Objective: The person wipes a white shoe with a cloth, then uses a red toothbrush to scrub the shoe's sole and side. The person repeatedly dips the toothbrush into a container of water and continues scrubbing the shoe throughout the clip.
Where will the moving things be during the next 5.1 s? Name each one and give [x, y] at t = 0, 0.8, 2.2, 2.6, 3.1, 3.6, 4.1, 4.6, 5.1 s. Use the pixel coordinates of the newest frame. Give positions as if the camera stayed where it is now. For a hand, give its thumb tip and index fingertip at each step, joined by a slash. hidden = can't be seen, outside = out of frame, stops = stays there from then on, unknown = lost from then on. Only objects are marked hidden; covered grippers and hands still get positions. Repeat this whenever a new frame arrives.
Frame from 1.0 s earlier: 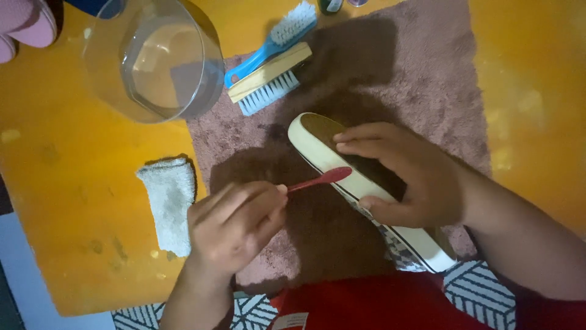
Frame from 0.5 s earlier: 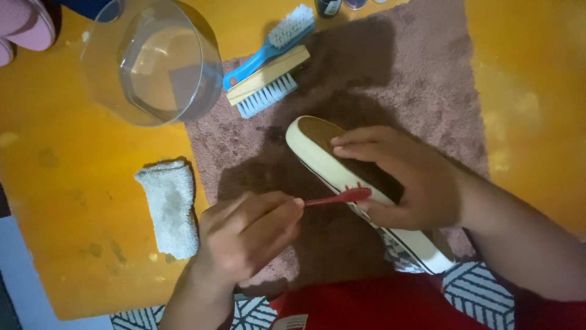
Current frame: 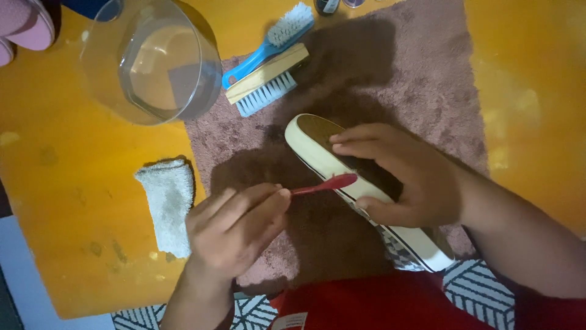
red toothbrush: [313, 188] [322, 194] [274, 158] [265, 152] [270, 154] [263, 143] [267, 143] [276, 145] [272, 140]
left hand: [291, 200]/[289, 197] [292, 201]/[288, 203] [253, 180]/[252, 175] [247, 177]/[244, 169] [253, 180]/[250, 166] [250, 171]/[248, 158] [255, 172]/[252, 158] [262, 172]/[264, 165] [263, 169]/[265, 167]
right hand: [361, 203]/[338, 147] [364, 202]/[339, 145] [363, 202]/[339, 146] [363, 202]/[339, 146] [365, 200]/[340, 145] [365, 200]/[340, 146] [373, 193]/[345, 136] [374, 188]/[346, 133] [372, 186]/[350, 131]

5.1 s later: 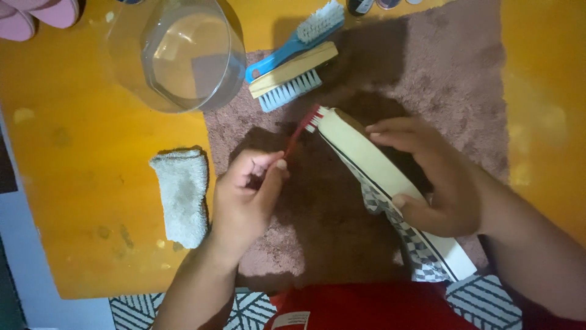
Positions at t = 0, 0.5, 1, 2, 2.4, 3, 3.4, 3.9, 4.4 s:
red toothbrush: [294, 138] [297, 140] [306, 151] [315, 159] [311, 152] [325, 166] [321, 165] [329, 173] [342, 190]
left hand: [283, 167]/[285, 165] [286, 168]/[288, 169] [290, 176]/[290, 177] [293, 178]/[292, 180] [292, 173]/[291, 177] [303, 183]/[298, 183] [301, 179]/[298, 183] [306, 190]/[305, 188] [317, 198]/[311, 198]
right hand: [395, 194]/[378, 136] [404, 188]/[383, 128] [406, 187]/[384, 127] [407, 187]/[387, 126] [405, 186]/[385, 127] [406, 185]/[386, 128] [405, 186]/[385, 129] [401, 188]/[383, 129] [393, 195]/[380, 134]

